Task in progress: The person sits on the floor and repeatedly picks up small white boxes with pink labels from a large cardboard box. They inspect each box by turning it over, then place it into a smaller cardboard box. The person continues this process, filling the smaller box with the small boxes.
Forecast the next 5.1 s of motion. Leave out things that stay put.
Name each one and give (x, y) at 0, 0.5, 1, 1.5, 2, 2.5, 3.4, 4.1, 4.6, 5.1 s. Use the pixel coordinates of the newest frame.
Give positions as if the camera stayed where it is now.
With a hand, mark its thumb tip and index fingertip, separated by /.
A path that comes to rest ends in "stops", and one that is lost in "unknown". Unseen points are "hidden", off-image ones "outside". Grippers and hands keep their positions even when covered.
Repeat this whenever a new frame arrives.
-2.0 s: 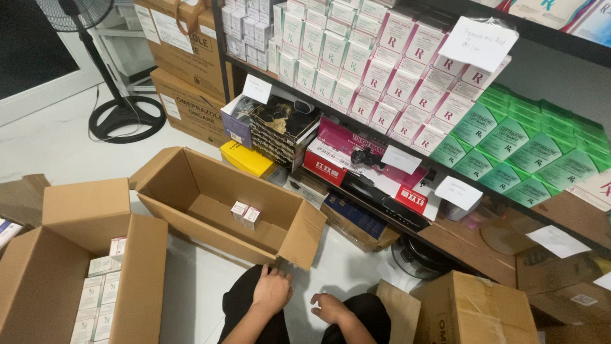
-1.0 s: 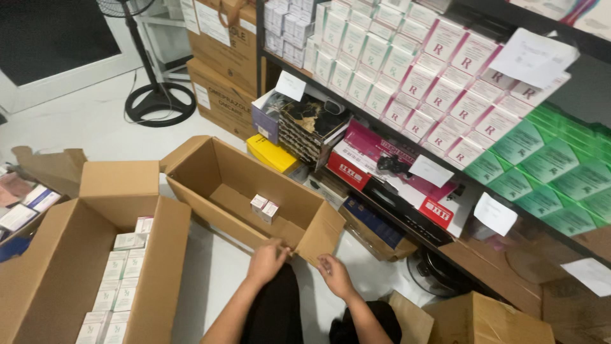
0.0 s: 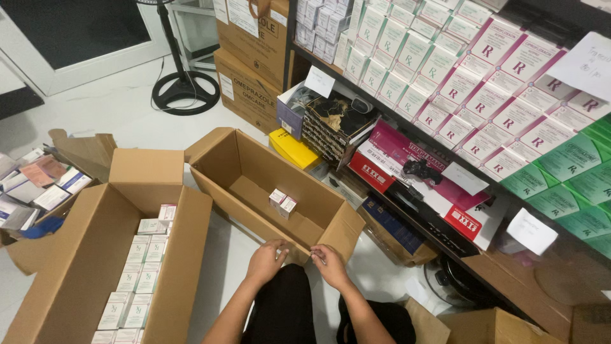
white and pink medicine box: hidden hidden hidden (162, 221) (174, 225) (164, 219) (263, 180) (293, 195) (304, 198) (300, 202)
left hand: (286, 250)/(284, 242) (240, 235)/(238, 228) (168, 233)/(158, 223) (155, 224)/(146, 217) (181, 233)/(172, 221) (169, 233)/(159, 221) (250, 189)/(231, 156) (270, 205)/(284, 184) (290, 213)/(282, 179) (276, 205)/(299, 197)
right hand: (313, 256)/(311, 249) (288, 233)/(287, 226) (191, 208)/(189, 199) (171, 198)/(168, 190) (167, 205)/(163, 198) (166, 204)/(163, 196) (280, 193)/(281, 177) (311, 236)/(343, 199) (296, 237)/(330, 210) (308, 235)/(320, 206)

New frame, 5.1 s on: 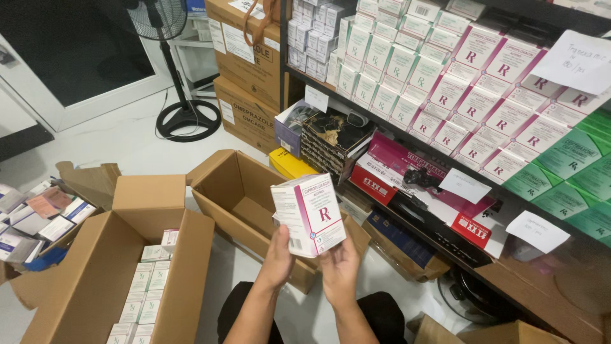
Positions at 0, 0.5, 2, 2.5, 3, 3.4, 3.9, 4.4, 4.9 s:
white and pink medicine box: (308, 215) (300, 217) (296, 211) (326, 233) (324, 229) (307, 230) (321, 161) (320, 117) (322, 131)
left hand: (285, 220)/(307, 211) (277, 223)/(291, 200) (294, 230)/(275, 196) (335, 264)/(294, 214) (300, 251)/(293, 202) (315, 252)/(286, 227) (312, 188)/(302, 154) (307, 140)/(310, 134) (311, 152)/(316, 152)
right hand: (318, 247)/(328, 218) (308, 256)/(334, 227) (333, 246)/(331, 214) (346, 248)/(349, 210) (307, 263)/(344, 216) (326, 265)/(358, 219) (339, 178)/(352, 170) (335, 143)/(349, 135) (334, 154)/(344, 157)

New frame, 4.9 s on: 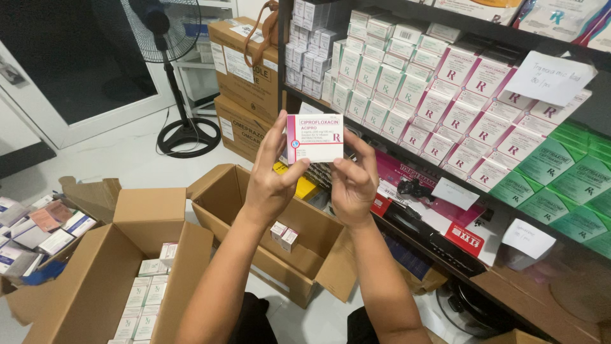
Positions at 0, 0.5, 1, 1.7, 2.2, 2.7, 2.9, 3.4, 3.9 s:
white and pink medicine box: (315, 139) (310, 152) (294, 186) (303, 243) stops
white and pink medicine box: (288, 239) (288, 239) (288, 239) (288, 239) (288, 239) (291, 237) (289, 231) (295, 200) (296, 186)
left hand: (305, 159)/(310, 158) (303, 176)/(302, 166) (294, 208)/(282, 175) (303, 262)/(297, 245) (291, 259)/(289, 249) (290, 261)/(289, 249) (294, 253)/(288, 244) (285, 210)/(285, 199) (303, 210)/(265, 181)
right hand: (327, 161)/(336, 162) (327, 169)/(335, 169) (307, 204)/(310, 185) (307, 246)/(310, 244) (307, 247)/(310, 248) (305, 255)/(317, 255) (305, 255)/(315, 255) (309, 223)/(310, 218) (306, 216)/(322, 197)

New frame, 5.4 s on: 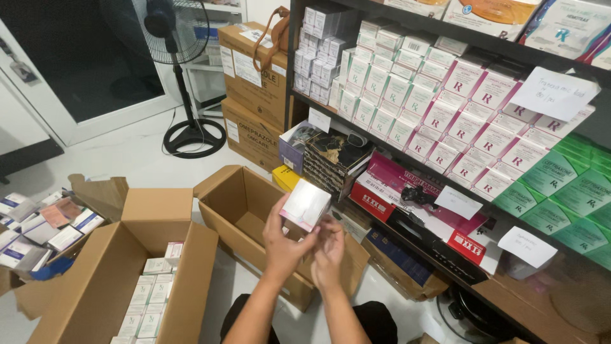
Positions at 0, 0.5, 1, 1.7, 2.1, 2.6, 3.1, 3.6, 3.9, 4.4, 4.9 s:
white and pink medicine box: (305, 205) (314, 219) (317, 220) (321, 193) (318, 177) (304, 193) (310, 228) (319, 248) (325, 245) stops
left hand: (317, 228)/(288, 195) (311, 244)/(305, 199) (311, 244)/(307, 199) (315, 218)/(304, 175) (312, 202)/(304, 162) (304, 221)/(292, 194) (292, 218)/(281, 203) (289, 218)/(280, 207) (294, 222)/(288, 210) (296, 228)/(293, 219) (292, 235)/(290, 226)
right hand: (313, 233)/(325, 223) (334, 233)/(337, 217) (337, 233)/(339, 220) (337, 220)/(343, 202) (333, 203)/(341, 185) (302, 220)/(322, 189) (306, 243)/(322, 231) (320, 261)/(331, 251) (306, 260)/(309, 249) stops

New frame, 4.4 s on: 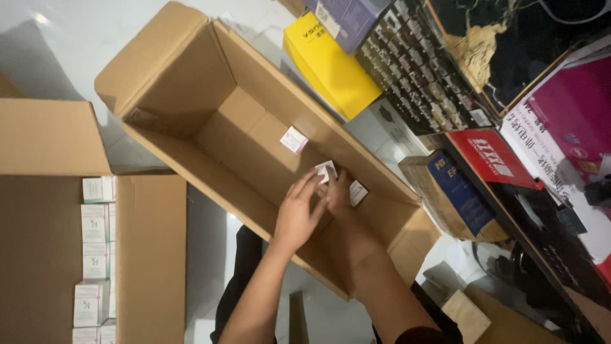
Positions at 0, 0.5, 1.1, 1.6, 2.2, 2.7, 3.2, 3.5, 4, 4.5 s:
white and pink medicine box: (326, 173) (336, 176) (362, 181) stops
white and pink medicine box: (293, 140) (293, 140) (296, 147) (355, 208) outside hidden hidden hidden hidden hidden
left hand: (328, 199)/(322, 175) (315, 196)/(312, 174) (308, 189)/(303, 172) (336, 227)/(335, 182) outside unknown
right hand: (323, 179)/(332, 166) (324, 185)/(338, 172) (296, 162)/(300, 150) (342, 213)/(365, 188) outside unknown

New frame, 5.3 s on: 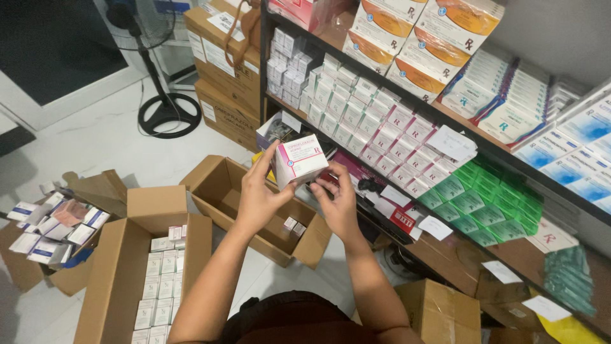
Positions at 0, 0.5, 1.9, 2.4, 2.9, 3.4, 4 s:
white and pink medicine box: (301, 160) (306, 172) (283, 208) (281, 224) (285, 227) (285, 234) (265, 235)
left hand: (293, 185)/(277, 141) (291, 194)/(285, 152) (284, 222)/(277, 200) (280, 233)/(275, 218) (288, 238)/(279, 223) (283, 232)/(283, 225) (194, 245)/(192, 241)
right hand: (312, 185)/(323, 165) (320, 185)/(324, 173) (294, 218)/(295, 210) (290, 223)/(290, 221) (293, 226)/(291, 225) (294, 231)/(292, 229) (232, 246)/(228, 243)

